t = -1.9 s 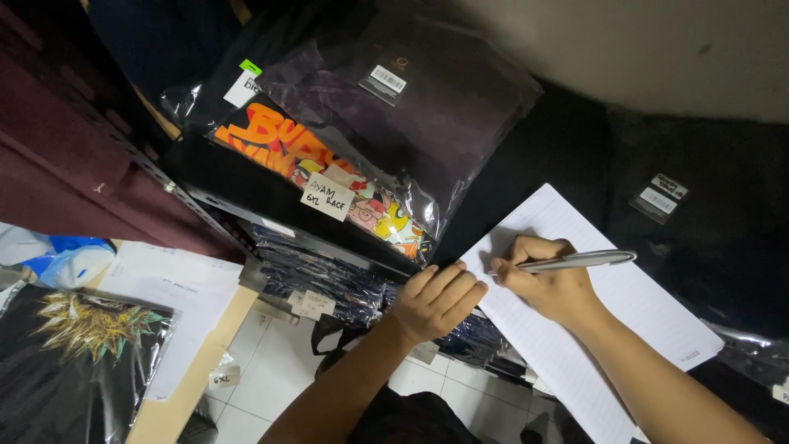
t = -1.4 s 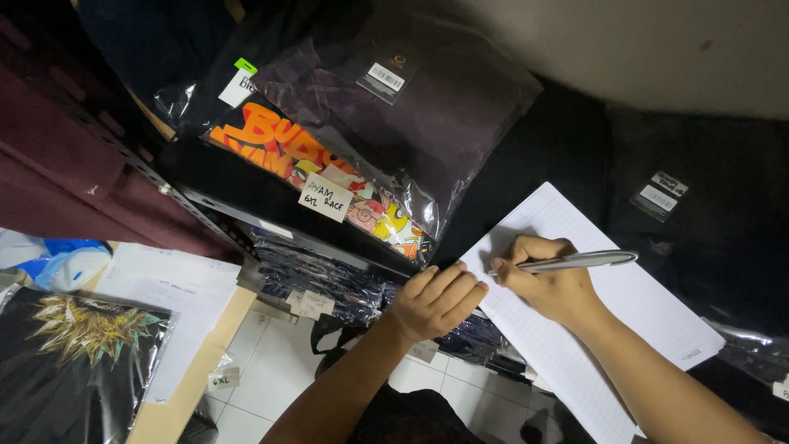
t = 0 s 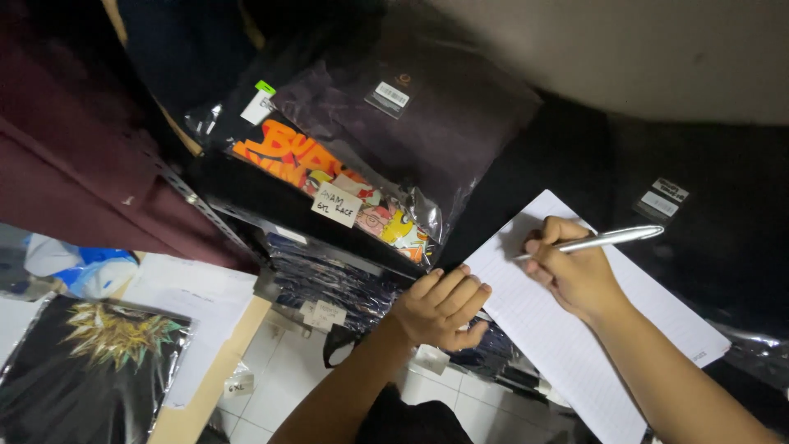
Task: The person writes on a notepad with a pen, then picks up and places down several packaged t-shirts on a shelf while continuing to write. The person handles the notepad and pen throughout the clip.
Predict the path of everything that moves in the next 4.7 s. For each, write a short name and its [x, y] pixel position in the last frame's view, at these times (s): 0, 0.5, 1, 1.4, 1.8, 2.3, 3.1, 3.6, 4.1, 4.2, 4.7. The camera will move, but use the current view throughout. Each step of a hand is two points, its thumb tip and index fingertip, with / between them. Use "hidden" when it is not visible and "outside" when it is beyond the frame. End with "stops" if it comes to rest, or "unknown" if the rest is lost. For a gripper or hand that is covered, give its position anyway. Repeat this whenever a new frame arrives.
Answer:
silver pen: [592, 242] [591, 242] [597, 244] [593, 239] [574, 263] [582, 249] [580, 250] [581, 251] [580, 252] [580, 253] [577, 268]
white lined notepad: [592, 314] [598, 325] [600, 335] [596, 325] [594, 326] [595, 323] stops
left hand: [484, 320]/[490, 288] [470, 313]/[489, 290] [463, 318]/[493, 296] [471, 319]/[492, 291] [479, 325]/[488, 291] [477, 296]/[486, 289] stops
right hand: [524, 250]/[544, 258] [523, 252]/[554, 263] [530, 247]/[544, 251] [532, 247]/[543, 249] [508, 268]/[517, 276] [521, 258]/[534, 279] [518, 263]/[533, 281] [520, 264]/[534, 282] [518, 264]/[533, 283] [520, 263]/[535, 284] [508, 275]/[515, 278]

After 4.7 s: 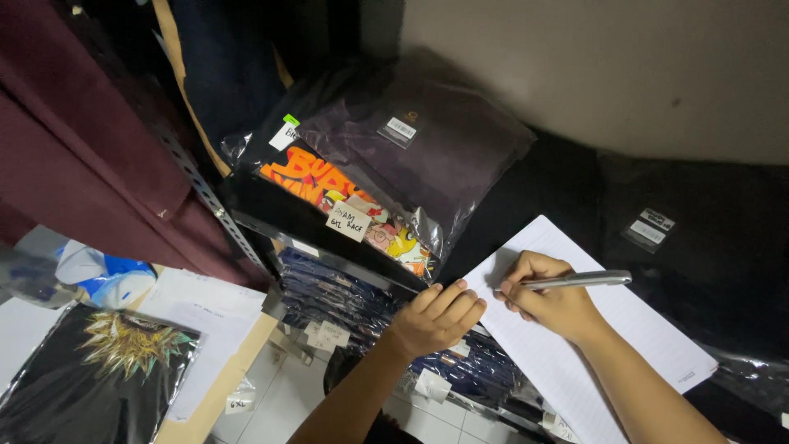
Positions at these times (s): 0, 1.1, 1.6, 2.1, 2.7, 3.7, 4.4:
silver pen: [566, 281] [550, 278] [545, 280] [544, 280] [555, 278] [560, 276] [553, 276]
white lined notepad: [583, 331] [580, 327] [568, 320] [565, 318] [571, 322] stops
right hand: [503, 287]/[510, 290] [493, 284]/[500, 291] [482, 281]/[502, 294] [482, 281]/[505, 294] [489, 278]/[511, 293] stops

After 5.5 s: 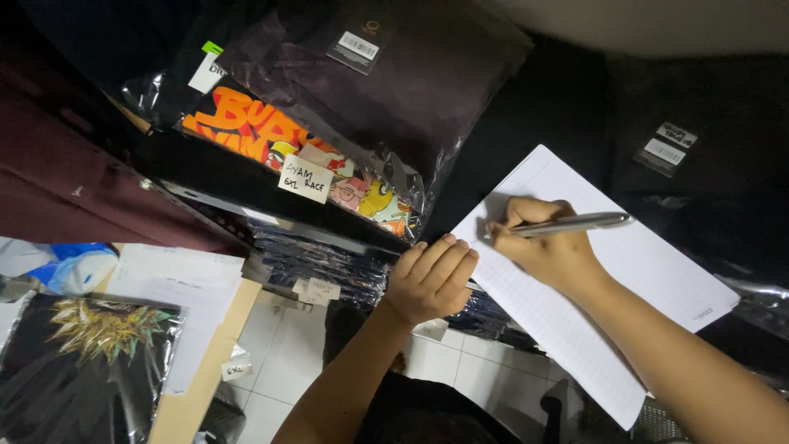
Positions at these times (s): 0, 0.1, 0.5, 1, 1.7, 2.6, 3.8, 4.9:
silver pen: [561, 226] [568, 220] [597, 210] [570, 205] [571, 239] [559, 237] [557, 242] outside
white lined notepad: [588, 279] [590, 280] [592, 281] [577, 294] [577, 295] [579, 291] [571, 292] [555, 308]
black t-shirt in clear bag with white lettering: [704, 180] [704, 180] [704, 180] [704, 180] [704, 180] [704, 180] [704, 180] [736, 249]
left hand: [457, 262]/[477, 254] [457, 262]/[477, 253] [468, 265]/[485, 260] [472, 294]/[474, 281] [456, 283]/[461, 282] [454, 283]/[475, 270] [460, 278]/[463, 273] [440, 273]/[448, 272]
right hand: [485, 228]/[514, 243] [491, 226]/[513, 240] [524, 200]/[538, 220] [506, 219]/[512, 219] [497, 261]/[500, 253] [484, 248]/[505, 263] [484, 260]/[516, 269] [754, 334]/outside

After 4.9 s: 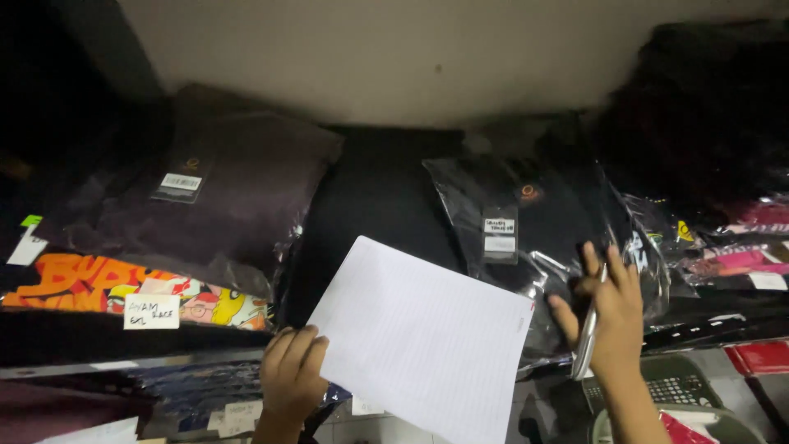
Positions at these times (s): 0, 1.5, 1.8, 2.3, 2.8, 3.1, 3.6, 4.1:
silver pen: [589, 328] [665, 107] [609, 173] [376, 285] [374, 286] [372, 291] stops
white lined notepad: [422, 335] [413, 321] [413, 327] [407, 328] [399, 318] [396, 318] stops
black t-shirt in clear bag with white lettering: [551, 234] [586, 177] [561, 191] [533, 188] stops
left hand: [317, 344]/[322, 341] [315, 348]/[321, 334] [323, 354]/[326, 340] [327, 346]/[329, 346] [328, 343]/[333, 340] stops
right hand: [552, 297]/[579, 293] [670, 91]/[694, 49] [580, 144]/[586, 137] [339, 313]/[329, 314] [324, 322]/[349, 324] [320, 319]/[349, 322] stops

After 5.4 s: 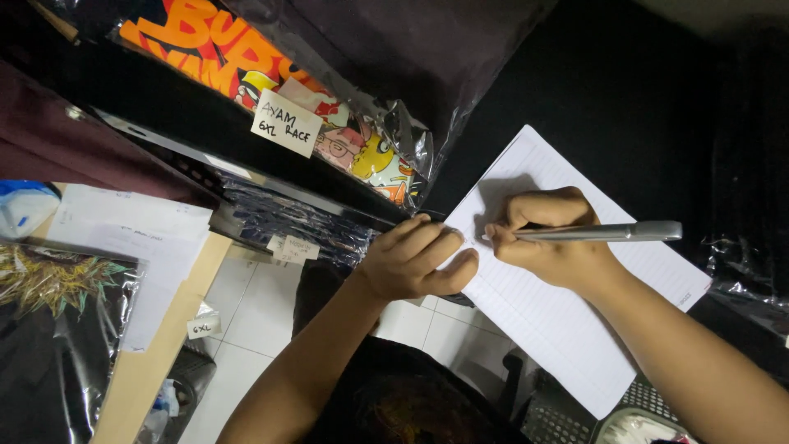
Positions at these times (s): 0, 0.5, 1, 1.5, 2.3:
silver pen: [583, 233] [585, 220] [639, 188] [644, 193] [612, 216]
white lined notepad: [571, 265] [575, 269] [579, 280] stops
left hand: [472, 248]/[477, 254] [469, 246]/[475, 255] [462, 247]/[464, 263] [453, 261]/[459, 259] [454, 255]/[458, 268]
right hand: [485, 224]/[528, 250] [487, 228]/[522, 244] [599, 142]/[547, 148] [640, 141]/[541, 162] [516, 215]/[524, 233]

